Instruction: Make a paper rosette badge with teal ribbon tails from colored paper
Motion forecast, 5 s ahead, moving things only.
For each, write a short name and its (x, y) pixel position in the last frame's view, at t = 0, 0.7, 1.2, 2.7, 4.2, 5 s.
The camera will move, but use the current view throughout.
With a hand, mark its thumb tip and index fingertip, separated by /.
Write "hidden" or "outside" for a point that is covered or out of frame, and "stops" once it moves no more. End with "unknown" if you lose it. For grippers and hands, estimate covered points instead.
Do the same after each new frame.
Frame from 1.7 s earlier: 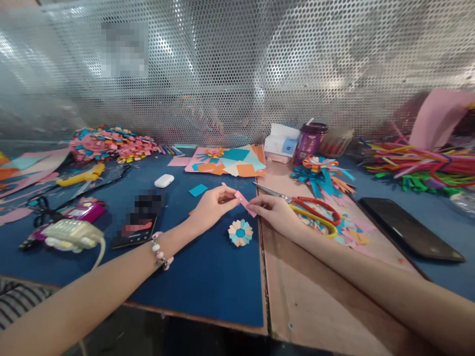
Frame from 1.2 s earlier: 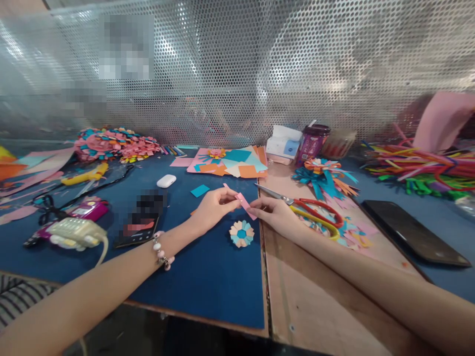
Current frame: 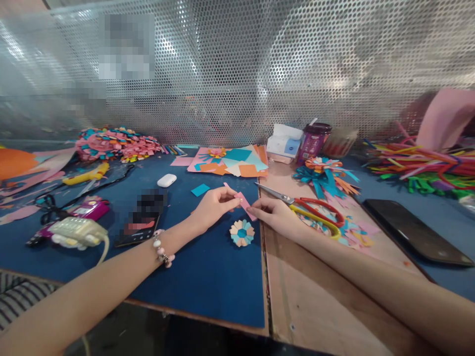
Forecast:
pink paper strip: (246, 206) (214, 209) (219, 214) (215, 221) (222, 200) (218, 211)
left hand: (243, 201)/(242, 200) (218, 200)/(216, 203) (220, 207)/(221, 208) (219, 211)/(218, 212) (225, 193)/(222, 197) (225, 207)/(219, 209)
right hand: (248, 208)/(250, 217) (237, 197)/(235, 194) (245, 191)/(244, 198) (320, 190)/(314, 195) (227, 200)/(234, 211) (283, 199)/(284, 204)

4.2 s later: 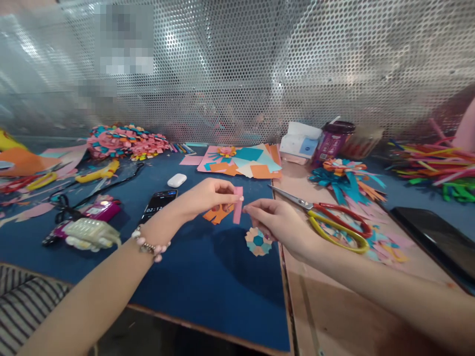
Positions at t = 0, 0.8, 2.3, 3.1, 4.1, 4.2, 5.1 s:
pink paper strip: (238, 206) (233, 217) (257, 247) (242, 215) (237, 209) (227, 201) (199, 210)
left hand: (242, 198)/(237, 202) (241, 212)/(233, 213) (268, 241)/(262, 236) (249, 207)/(242, 210) (244, 199)/(240, 203) (234, 190)/(230, 196) (209, 201)/(206, 202)
right hand: (246, 206)/(252, 219) (304, 206)/(304, 210) (261, 279)/(268, 216) (280, 265)/(261, 256) (289, 239)/(277, 232) (289, 238)/(277, 231) (287, 233)/(273, 225)

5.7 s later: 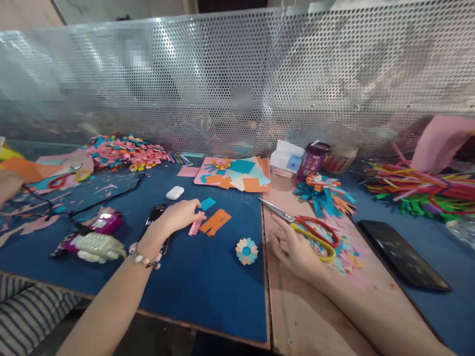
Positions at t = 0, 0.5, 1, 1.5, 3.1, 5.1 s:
orange, pink and teal paper rosette: (220, 165) (220, 165) (220, 165) hidden (325, 181) (299, 180)
left hand: (207, 215)/(201, 212) (208, 212)/(199, 211) (209, 211)/(198, 212) (208, 210)/(199, 210) (211, 212)/(198, 217) (294, 177)/(298, 187)
right hand: (274, 239)/(270, 216) (272, 244)/(264, 222) (228, 167)/(230, 161) unknown

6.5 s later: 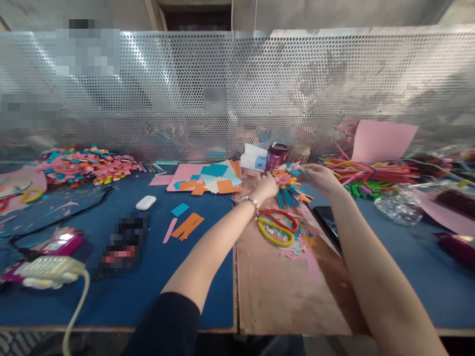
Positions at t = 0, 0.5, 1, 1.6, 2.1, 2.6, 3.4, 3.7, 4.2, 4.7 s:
pink paper strip: (170, 230) (170, 230) (170, 230) (170, 230) (170, 231) (175, 233) (213, 239) (213, 234) stops
right hand: (302, 170)/(300, 171) (295, 181)/(295, 177) (252, 200)/(246, 195) unknown

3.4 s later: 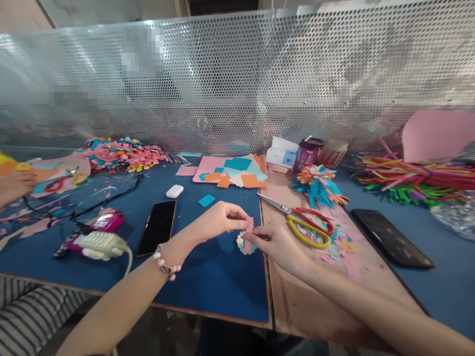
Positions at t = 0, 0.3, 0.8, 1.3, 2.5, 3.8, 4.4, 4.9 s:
red and yellow handled scissors: (297, 218) (297, 218) (297, 218) (297, 218) (297, 218) (295, 217) (300, 214) (303, 208)
left hand: (250, 225)/(252, 224) (250, 219)/(249, 220) (251, 216)/(250, 220) (251, 216)/(250, 218) (259, 234)/(258, 233) (254, 231)/(254, 231) (256, 234)/(257, 233) (257, 235)/(257, 234)
right hand: (244, 234)/(246, 249) (247, 233)/(244, 242) (248, 234)/(245, 240) (248, 234)/(246, 239) (263, 217)/(261, 223) (298, 221)/(300, 214) (312, 223)/(304, 217) (306, 213)/(309, 207)

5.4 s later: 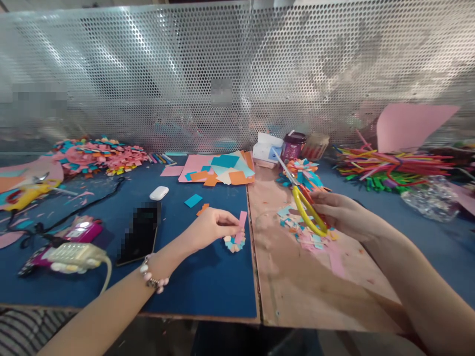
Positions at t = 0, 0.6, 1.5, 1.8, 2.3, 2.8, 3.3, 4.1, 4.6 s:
pink paper strip: (240, 226) (240, 222) (255, 231) (258, 233) (263, 237) (268, 240) (271, 242) (274, 243) (275, 244)
red and yellow handled scissors: (299, 192) (309, 211) (327, 247) (328, 250) (329, 253) (331, 255) (334, 257) (339, 260) (340, 260)
left hand: (242, 231)/(241, 230) (240, 228)/(240, 227) (258, 235)/(251, 236) (263, 238)/(255, 237) (266, 242)/(260, 242) (272, 245)/(266, 246) (273, 246)/(269, 246) (278, 249)/(271, 249) (278, 248)/(273, 249)

